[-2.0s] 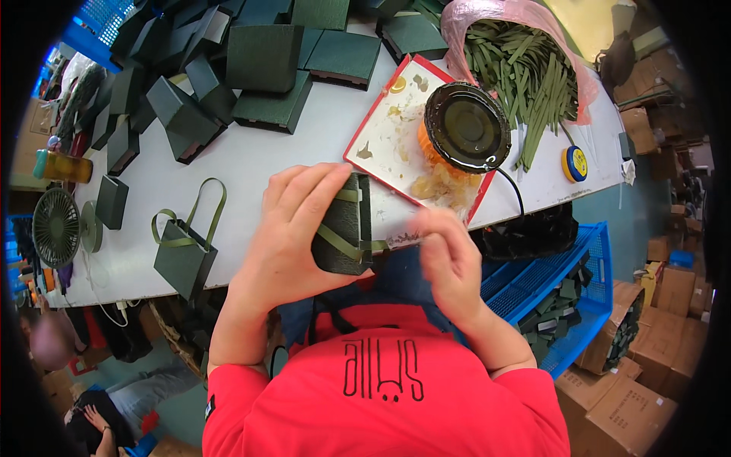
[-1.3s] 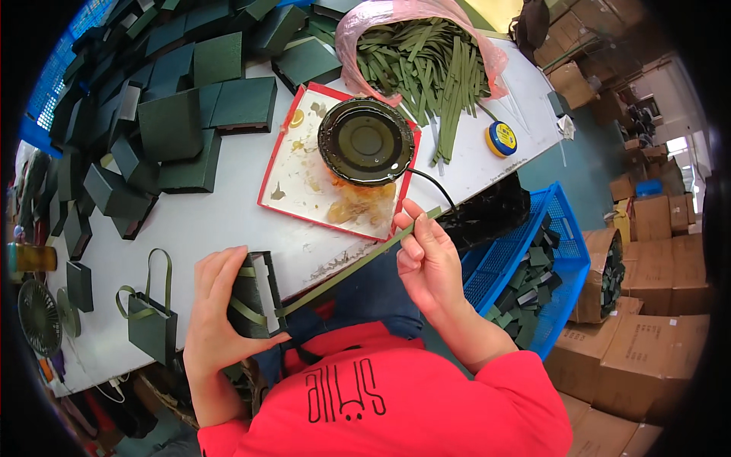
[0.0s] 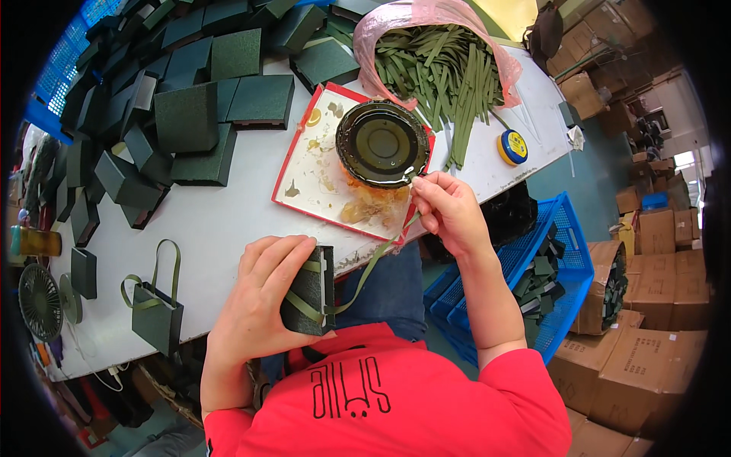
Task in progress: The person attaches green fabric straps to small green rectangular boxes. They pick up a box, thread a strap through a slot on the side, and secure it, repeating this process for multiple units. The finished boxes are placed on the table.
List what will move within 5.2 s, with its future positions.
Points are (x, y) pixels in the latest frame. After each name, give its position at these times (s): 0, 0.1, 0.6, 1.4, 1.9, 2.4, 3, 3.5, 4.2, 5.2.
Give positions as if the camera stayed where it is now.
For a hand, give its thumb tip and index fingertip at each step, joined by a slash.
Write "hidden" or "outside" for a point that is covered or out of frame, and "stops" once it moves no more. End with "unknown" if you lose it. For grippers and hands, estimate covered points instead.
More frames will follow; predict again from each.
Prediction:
dark green box with strap handles: (308, 290) (307, 290) (317, 305) (317, 311) (311, 307) (313, 299) (309, 302) (282, 288) (144, 301) hidden
green fabric strap: (378, 254) (378, 254) (361, 326) (353, 330) (357, 304) (348, 312) (359, 301) (358, 273) (187, 259) hidden
left hand: (323, 331)/(311, 244) (323, 331)/(309, 242) (329, 343)/(321, 249) (327, 342)/(328, 258) (325, 341)/(314, 252) (320, 326)/(316, 247) (320, 333)/(311, 252) (312, 324)/(271, 233) (181, 325)/(138, 277) (106, 313)/(84, 306)
right hand: (418, 178)/(416, 192) (423, 179)/(419, 192) (361, 278)/(364, 282) (341, 282)/(356, 289) (347, 262)/(345, 285) (354, 253)/(347, 269) (348, 262)/(359, 258) (450, 220)/(452, 231) (473, 194)/(457, 195) (520, 184)/(514, 177)

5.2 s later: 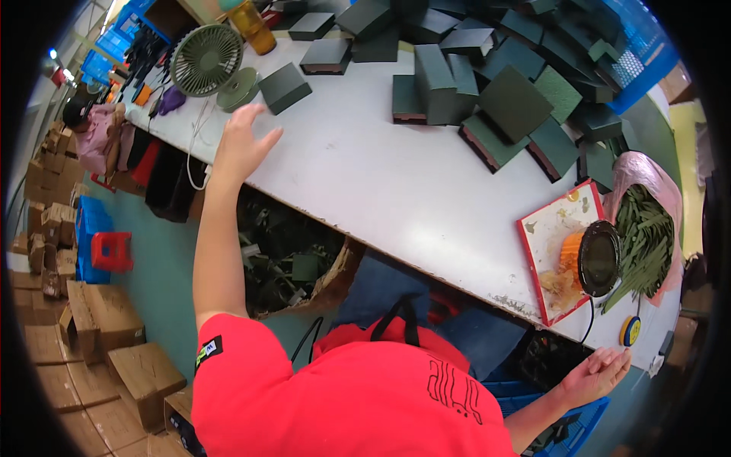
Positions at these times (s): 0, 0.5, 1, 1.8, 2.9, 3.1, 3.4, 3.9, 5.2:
small dark green box: (284, 88) (294, 94) (338, 102) (478, 224) (471, 220) (480, 222) (473, 219) (478, 230) hidden
left hand: (275, 131)/(258, 104) (284, 112)/(291, 75) (325, 120)/(315, 63) (438, 250)/(495, 206) (456, 243)/(486, 189) (470, 254)/(493, 193) (458, 242)/(489, 189) (457, 251)/(493, 198) unknown
right hand: (624, 355)/(625, 348) (621, 357)/(609, 357) (605, 313)/(608, 300) (605, 303)/(618, 291) (597, 286)/(599, 285) (602, 291)/(603, 290) (604, 290)/(606, 283) (614, 298)/(617, 288) (602, 303)/(604, 297)

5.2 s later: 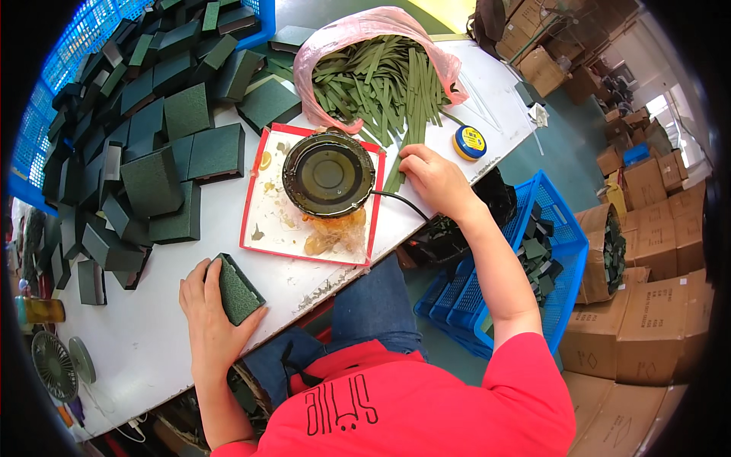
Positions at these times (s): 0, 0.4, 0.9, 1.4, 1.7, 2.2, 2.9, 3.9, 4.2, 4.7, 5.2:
small dark green box: hidden (239, 290) (239, 290) (238, 289) (238, 289) (238, 289) (261, 306) (277, 314) (267, 308) (260, 299) (251, 318)
green fabric strap: hidden hidden (415, 164) (398, 207) (373, 205) (370, 205) (311, 314) (312, 317) (313, 318) (306, 303) (341, 284)
right hand: (411, 172)/(406, 166) (399, 176)/(393, 169) (421, 157)/(421, 148) (402, 208)/(399, 212) (377, 202)/(376, 211) (372, 203)/(378, 210) (316, 317)/(324, 315) (309, 324)/(320, 335) (309, 308)/(311, 321) (334, 329)/(334, 341) (394, 239)/(373, 227)

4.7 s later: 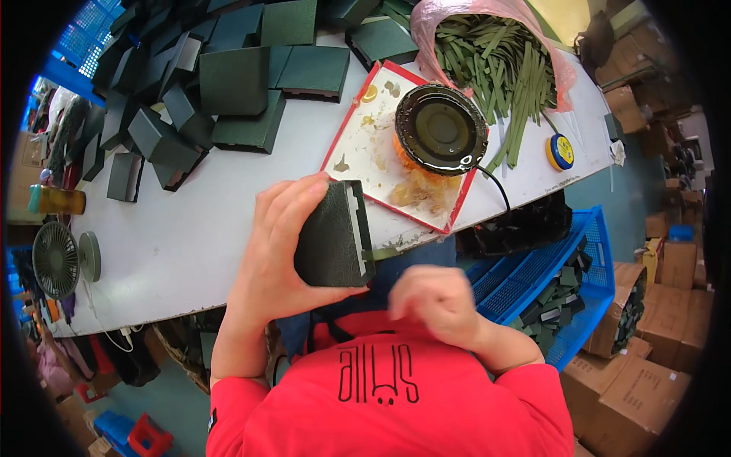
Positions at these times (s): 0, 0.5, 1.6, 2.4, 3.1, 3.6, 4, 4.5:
small dark green box: (333, 234) (311, 253) (336, 257) (335, 259) (335, 259) (331, 256) (345, 269) (345, 275)
green fabric strap: (385, 252) (409, 244) (408, 246) (427, 232) (409, 231) (395, 257) (390, 295) (392, 296)
left hand: (353, 281)/(329, 184) (327, 295)/(300, 206) (345, 300)/(333, 217) (342, 302)/(334, 222) (342, 302)/(334, 224) (345, 299)/(334, 210) (352, 314)/(358, 213) (351, 321)/(359, 224)
right hand: (399, 289)/(391, 302) (479, 215)/(460, 197) (463, 190)/(455, 195) (485, 196)/(466, 191) (457, 174)/(445, 190) (454, 211)/(443, 224) (387, 250)/(389, 266) (380, 253)/(389, 269)

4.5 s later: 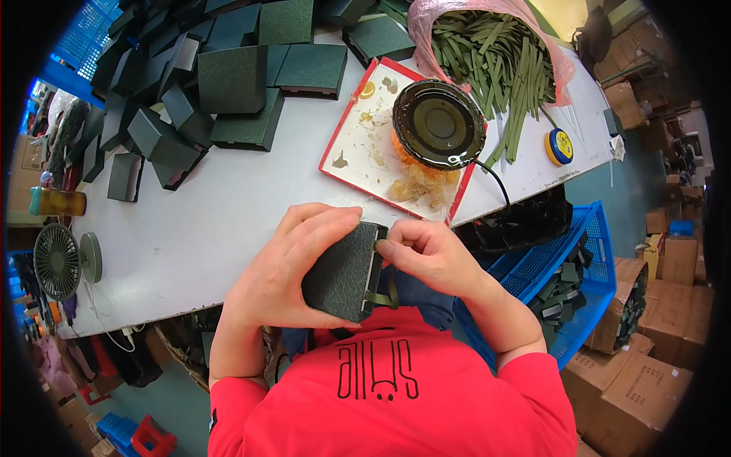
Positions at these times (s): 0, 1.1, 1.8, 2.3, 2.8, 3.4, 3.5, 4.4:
small dark green box: (345, 271) (337, 272) (320, 253) (272, 225) (246, 223) stops
green fabric strap: (393, 292) (396, 279) (397, 247) (352, 195) (320, 176) stops
left hand: (352, 317)/(359, 219) (341, 311)/(349, 227) (336, 296)/(322, 201) (308, 253)/(281, 186) (389, 307)/(397, 243) (403, 289)/(407, 274) (392, 280)/(393, 267) (442, 259)/(428, 267)
right hand: (380, 249)/(389, 265) (386, 247)/(391, 240) (437, 237)/(428, 232) (474, 212)/(469, 225) (387, 302)/(372, 293) (418, 285)/(401, 268) (439, 274)/(423, 257) (539, 250)/(528, 237)

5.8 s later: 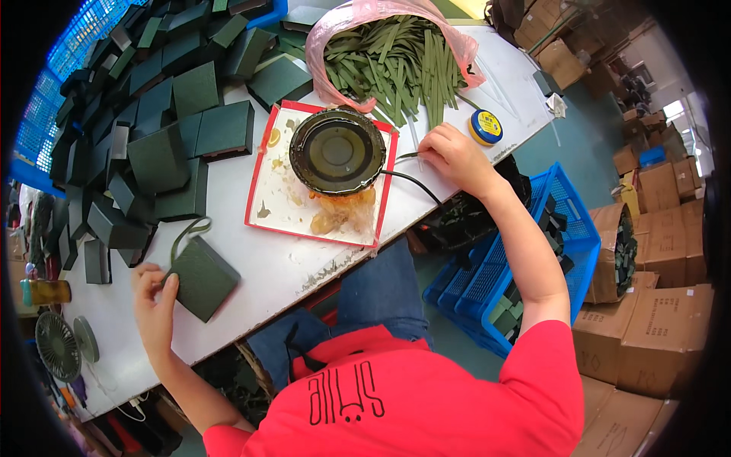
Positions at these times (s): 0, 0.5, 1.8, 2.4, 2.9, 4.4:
small dark green box: (203, 279) (209, 279) (244, 277) (264, 286) (276, 294) (274, 282)
green fabric strap: (194, 226) (179, 258) (250, 280) (272, 296) (285, 301) (280, 296)
green fabric strap: (410, 155) (437, 142) (385, 177) (334, 288) (311, 310) (315, 293)
left hand: (173, 282)/(165, 284) (231, 312)/(221, 273) (260, 305)/(234, 245) (288, 317)/(261, 247) (294, 327)/(281, 252) (300, 321)/(265, 245)
right hand: (426, 153)/(426, 148) (450, 120)/(450, 115) (384, 176)/(387, 186) (341, 289)/(345, 285) (311, 312)/(324, 310) (346, 320)/(330, 334)

